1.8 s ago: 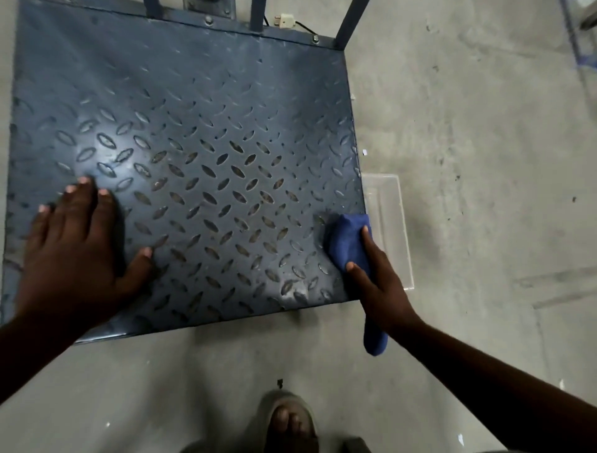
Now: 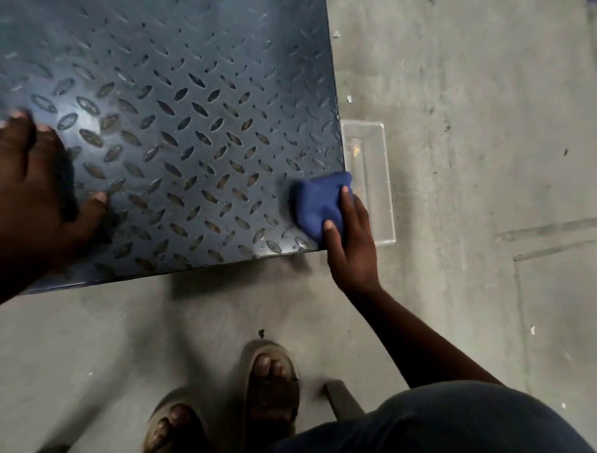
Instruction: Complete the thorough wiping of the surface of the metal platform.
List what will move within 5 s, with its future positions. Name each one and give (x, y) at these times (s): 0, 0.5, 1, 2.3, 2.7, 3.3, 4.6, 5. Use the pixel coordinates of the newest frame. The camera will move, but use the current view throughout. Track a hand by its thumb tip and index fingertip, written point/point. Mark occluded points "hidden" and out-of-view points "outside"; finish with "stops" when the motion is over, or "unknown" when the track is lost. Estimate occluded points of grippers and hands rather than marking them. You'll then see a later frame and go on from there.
blue cleaning cloth: hidden (339, 244) (203, 224) (92, 50) (108, 50) outside outside outside

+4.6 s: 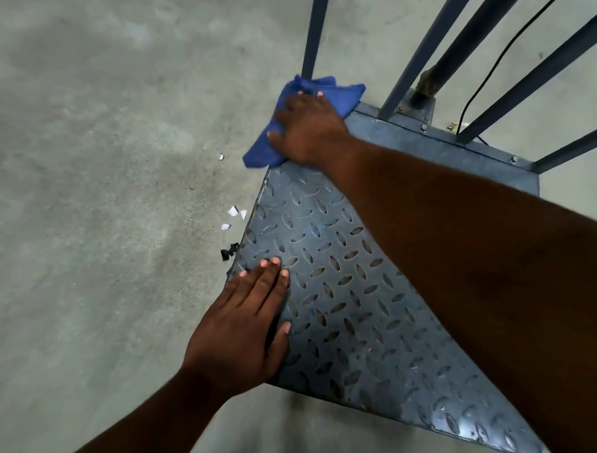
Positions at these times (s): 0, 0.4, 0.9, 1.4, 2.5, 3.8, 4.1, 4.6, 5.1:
blue cleaning cloth: (298, 110) (330, 107) (286, 116) (439, 144) (470, 165) (523, 231) (527, 202) (523, 313) (482, 391)
left hand: (285, 320)/(281, 269) (284, 321)/(280, 271) (284, 321)/(280, 271) (285, 321)/(281, 270) (292, 318)/(273, 270) (282, 321)/(272, 269) (275, 318)/(266, 266) (277, 317)/(266, 267) (285, 322)/(275, 268)
right hand: (277, 135)/(286, 118) (354, 99)/(357, 104) (303, 121)/(302, 119) (439, 166)/(445, 153) (462, 183)/(461, 171) (520, 253)/(517, 237) (524, 216)/(522, 212) (513, 344)/(517, 316) (468, 415)/(484, 399)

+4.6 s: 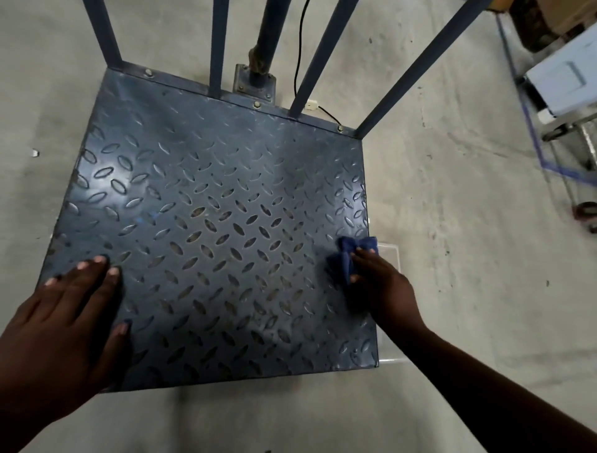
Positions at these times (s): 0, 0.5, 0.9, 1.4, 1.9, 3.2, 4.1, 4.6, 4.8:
blue cleaning cloth: (354, 255) (327, 327) (334, 260) (199, 228) (166, 274) (148, 240) (171, 286) (205, 185) (177, 120)
left hand: (119, 320)/(101, 270) (125, 322)/(109, 268) (125, 319)/(108, 266) (122, 318)/(108, 266) (115, 315)/(108, 263) (72, 283)/(67, 242) (72, 285)/(63, 244) stops
right hand: (350, 282)/(351, 258) (319, 351)/(328, 333) (330, 282)/(335, 266) (190, 256)/(190, 225) (170, 304)/(159, 273) (158, 260)/(151, 233) (166, 291)/(190, 259) (196, 151)/(204, 133) (164, 191)/(172, 177)

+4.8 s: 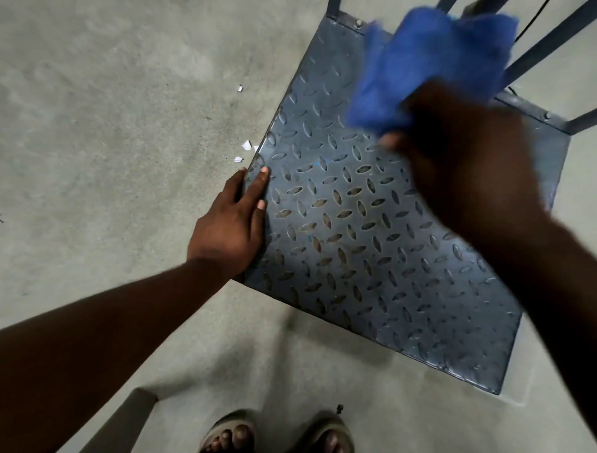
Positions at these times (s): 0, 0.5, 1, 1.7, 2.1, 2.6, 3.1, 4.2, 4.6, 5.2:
blue cleaning cloth: (431, 65) (351, 163) (332, 203) (455, 172) (398, 180) (438, 163) (315, 137) (270, 93) (302, 89) (334, 196)
left hand: (262, 199)/(262, 164) (276, 216)/(272, 174) (277, 217)/(272, 174) (356, 187)/(351, 141) (352, 188)/(348, 144) (334, 204)/(335, 154) (291, 199)/(280, 154) (301, 203)/(280, 150) (301, 204)/(283, 152) (297, 207)/(282, 152)
right hand: (384, 136)/(389, 126) (319, 224)/(325, 182) (336, 228)/(328, 192) (443, 181)/(465, 157) (377, 205)/(393, 166) (417, 179)/(444, 151) (297, 174)/(296, 134) (276, 124)/(262, 101) (305, 123)/(298, 95) (323, 216)/(325, 188)

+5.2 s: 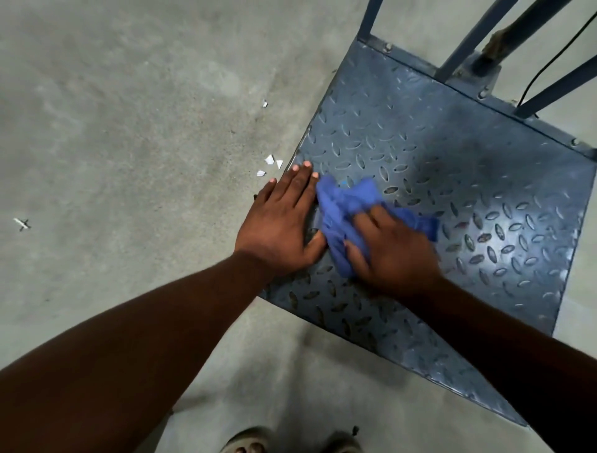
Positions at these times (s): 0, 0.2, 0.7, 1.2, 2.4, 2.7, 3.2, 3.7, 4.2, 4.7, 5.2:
blue cleaning cloth: (362, 217) (440, 207) (302, 300) (478, 373) (481, 134) (458, 157) (430, 188) (455, 178) (471, 273) (481, 260) (477, 256)
left hand: (324, 226)/(311, 171) (326, 223)/(311, 167) (327, 223)/(313, 169) (330, 224)/(314, 170) (327, 225)/(313, 173) (329, 227)/(315, 174) (340, 237)/(337, 183) (356, 254)/(342, 174) (353, 314)/(368, 199) (349, 325)/(377, 200) (344, 295)/(379, 188)
right hand: (350, 237)/(353, 208) (444, 222)/(460, 216) (296, 328)/(296, 302) (469, 412)/(494, 381) (444, 152)/(452, 123) (417, 165)/(451, 142) (392, 206)/(424, 174) (426, 197)/(436, 164) (422, 314)/(457, 247) (420, 290)/(463, 230) (426, 261)/(471, 224)

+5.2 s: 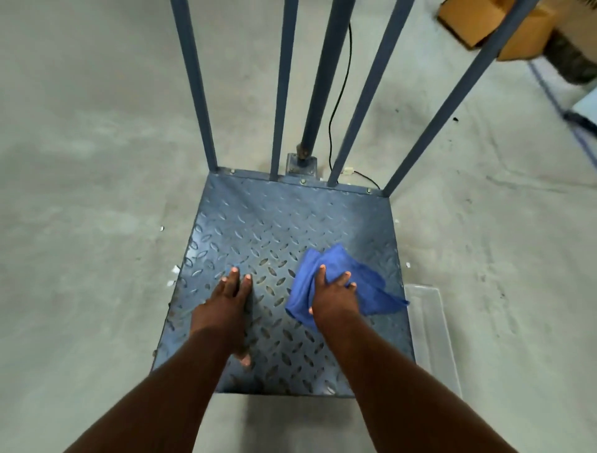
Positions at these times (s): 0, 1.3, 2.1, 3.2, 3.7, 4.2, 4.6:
blue cleaning cloth: (338, 283) (353, 264) (289, 240) (285, 247) (300, 247) (300, 246) (355, 240)
left hand: (247, 354)/(245, 264) (247, 346)/(247, 259) (249, 346)/(248, 260) (252, 347)/(250, 259) (252, 334)/(251, 259) (251, 331)/(252, 260) (255, 351)/(247, 263)
right hand: (307, 301)/(326, 263) (329, 294)/(342, 244) (274, 275)/(275, 227) (259, 285)/(267, 232) (275, 278)/(286, 230) (270, 266)/(285, 231) (323, 248)/(344, 223)

